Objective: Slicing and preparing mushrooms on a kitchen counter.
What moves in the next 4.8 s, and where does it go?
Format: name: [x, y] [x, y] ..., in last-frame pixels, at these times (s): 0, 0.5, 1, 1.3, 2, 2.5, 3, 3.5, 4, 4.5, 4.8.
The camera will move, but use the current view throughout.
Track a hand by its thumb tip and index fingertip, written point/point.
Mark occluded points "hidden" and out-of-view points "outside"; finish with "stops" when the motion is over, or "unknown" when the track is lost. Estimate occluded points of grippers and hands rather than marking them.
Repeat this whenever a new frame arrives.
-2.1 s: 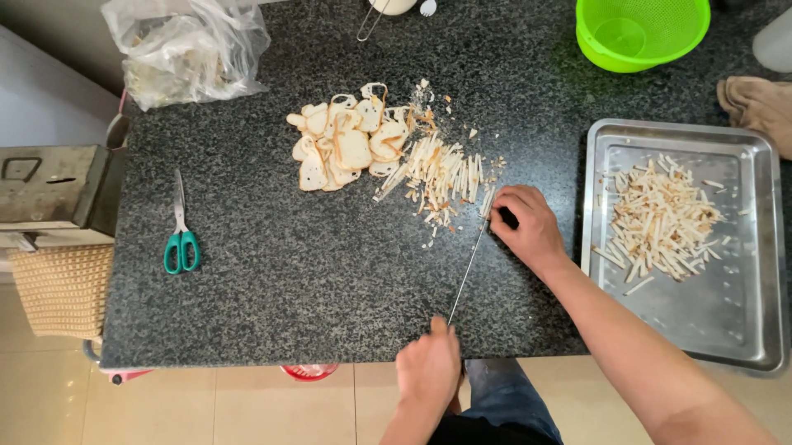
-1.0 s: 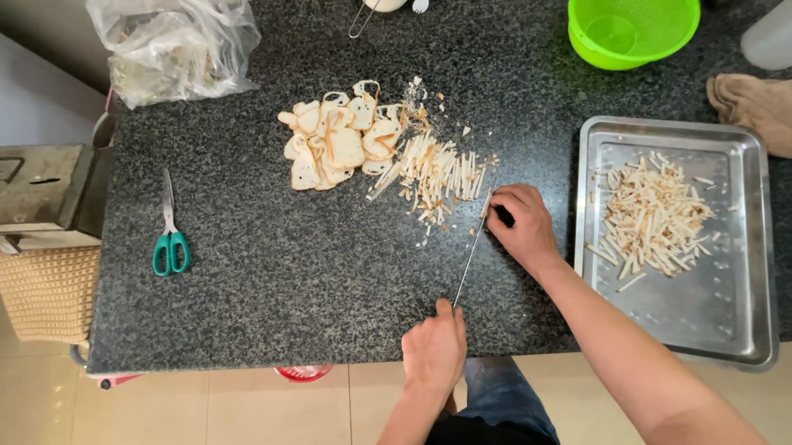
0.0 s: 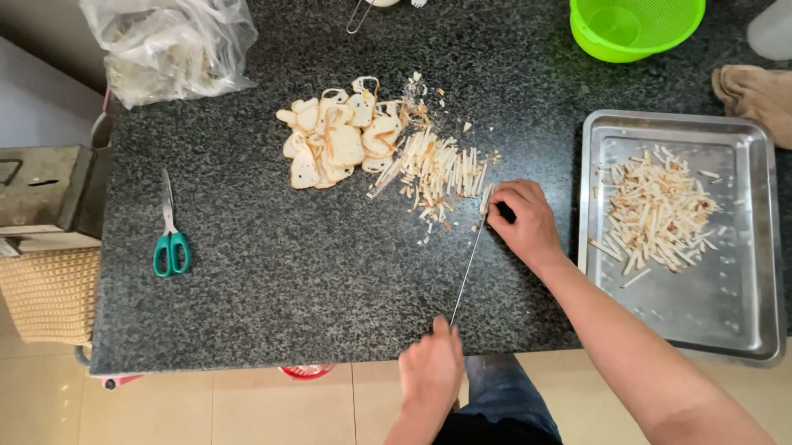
long serrated knife: [462, 287] [456, 284] [466, 274] [466, 271] [459, 293] [442, 285] [389, 265] [379, 240] [402, 233] [388, 220] [390, 225]
large handful of mushroom strips: [442, 166] [442, 166] [442, 166] [442, 166] [442, 166] [442, 166] [442, 166] [442, 166] [456, 165] stops
left hand: [453, 333]/[439, 337] [452, 320]/[439, 327] [459, 311]/[445, 317] [459, 307]/[446, 314] [451, 337]/[438, 344] [436, 325]/[422, 330] [394, 315]/[380, 320] [379, 282]/[368, 293] [392, 264]/[380, 268] [380, 252]/[370, 262] [384, 253]/[374, 260]
right hand: [493, 209]/[496, 203] [494, 209]/[496, 204] [494, 209]/[495, 202] [496, 209]/[497, 202] [495, 207]/[496, 204] [505, 198]/[497, 192] [489, 202]/[489, 172] [478, 180]/[504, 150] [434, 178]/[475, 142] [437, 166]/[461, 144] [451, 165]/[458, 145]

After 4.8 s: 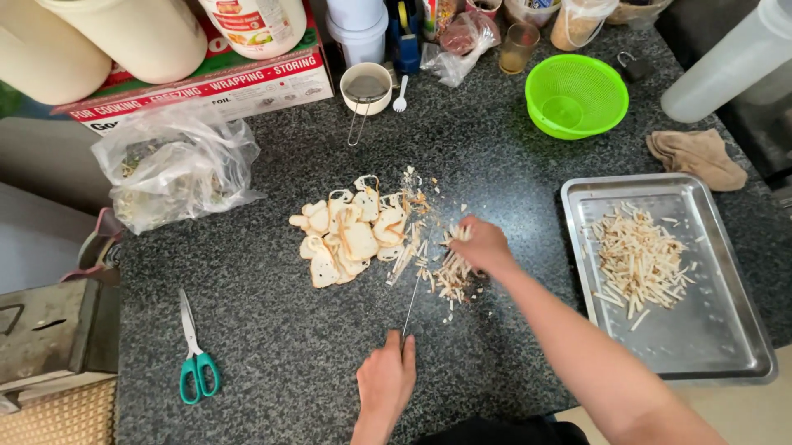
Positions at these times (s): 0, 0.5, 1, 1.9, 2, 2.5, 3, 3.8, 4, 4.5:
long serrated knife: [408, 311] [423, 313] [489, 311] [381, 356] [385, 354] [380, 341] [384, 337] [385, 336] [384, 340] [399, 341]
large handful of mushroom strips: [460, 245] [554, 230] [647, 257] stops
left hand: [408, 341]/[398, 350] [425, 345]/[411, 349] [492, 347]/[474, 351] [386, 400]/[375, 410] [385, 399]/[373, 406] [380, 383]/[370, 388] [385, 374]/[375, 381] [386, 378]/[376, 384] [386, 387]/[373, 391] [402, 378]/[386, 377]
right hand: [457, 247]/[458, 227] [553, 229]/[556, 216] [717, 223]/[704, 209] [444, 272]/[454, 230] [439, 265]/[443, 234] [417, 206]/[407, 186] [427, 197]/[417, 185] [416, 268]/[404, 237] [428, 279]/[420, 265] [457, 311]/[481, 242]

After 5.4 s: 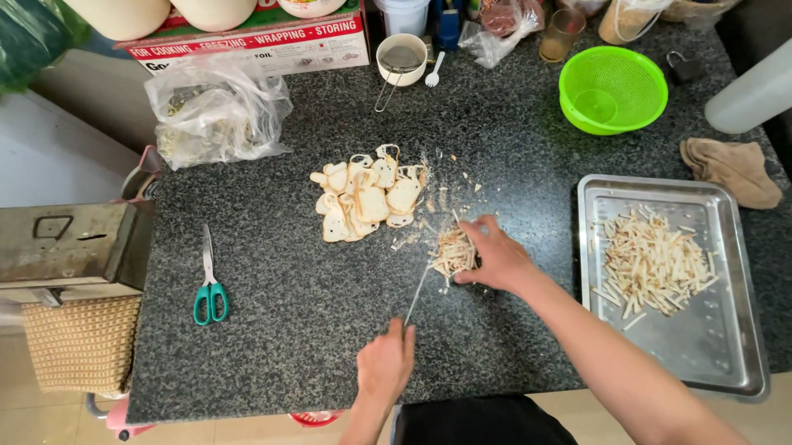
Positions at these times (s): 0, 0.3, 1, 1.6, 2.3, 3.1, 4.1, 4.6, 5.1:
long serrated knife: [413, 300] [419, 307] [451, 300] [592, 293] [437, 318] [397, 306] [461, 291] [500, 302] [464, 318]
handful of mushroom strips and scraps: [454, 251] [451, 248] [477, 239] [667, 275] [646, 272] stops
small clump of mushroom scraps: hidden hidden [459, 237] [459, 237] [459, 237] [451, 255] [632, 238] [702, 236] hidden
left hand: [409, 330]/[399, 329] [414, 335]/[401, 338] [447, 331]/[433, 327] [587, 308]/[568, 308] [426, 352]/[410, 356] [393, 335]/[382, 344] [454, 323]/[440, 326] [494, 334]/[477, 330] [447, 353]/[444, 346]
right hand: [457, 281]/[459, 218] [447, 276]/[463, 218] [479, 250]/[484, 233] [700, 275]/[711, 256] [514, 247]/[519, 221] [448, 269]/[443, 235] [629, 239]/[622, 228] [711, 243]/[704, 233] [573, 224]/[563, 215]

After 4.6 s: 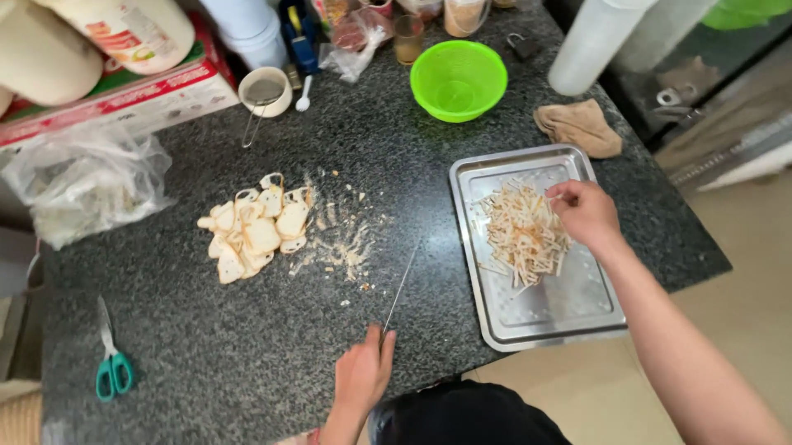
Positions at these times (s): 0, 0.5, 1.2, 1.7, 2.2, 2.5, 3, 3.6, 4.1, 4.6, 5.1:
long serrated knife: [394, 305] [364, 327] [360, 339] [327, 281] [359, 239] [325, 294] [303, 263] [208, 349] [207, 344] [216, 340] [297, 339]
small stack of mushroom slices: [260, 236] [260, 236] [260, 236] [260, 236] [260, 236] [260, 236] [260, 236] [260, 236] [260, 245] [320, 227] [363, 263]
left hand: [391, 338]/[378, 338] [349, 369]/[345, 362] [343, 378]/[339, 378] [310, 315]/[309, 320] [363, 274]/[354, 271] [319, 326]/[315, 318] [280, 294]/[280, 288] [184, 397]/[182, 391] [181, 389]/[178, 386] [192, 390]/[191, 387] [290, 363]/[280, 352]
right hand: [559, 207]/[552, 199] [437, 218]/[429, 211] [419, 225]/[427, 227] [426, 205]/[432, 215] [448, 194]/[441, 194] [428, 207]/[420, 208] [374, 229]/[369, 224] [255, 238]/[270, 229] [234, 261]/[249, 245] [317, 222]/[316, 217] [356, 272]/[361, 247]

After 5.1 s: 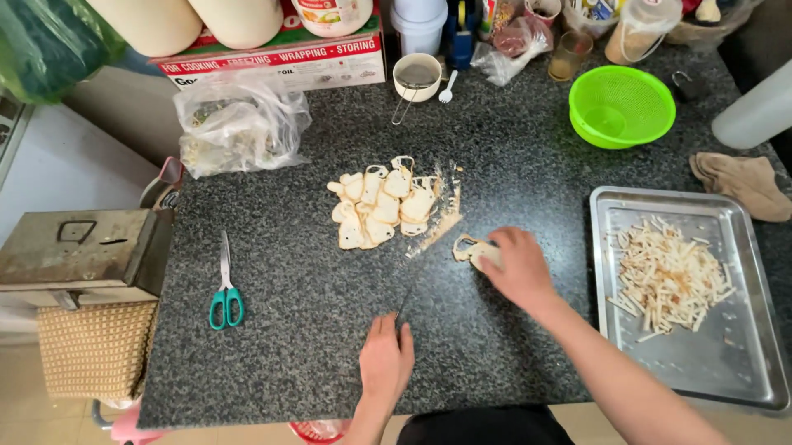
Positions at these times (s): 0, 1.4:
long serrated knife: [401, 309] [317, 301]
left hand: [405, 329]/[394, 316] [226, 307]/[218, 300]

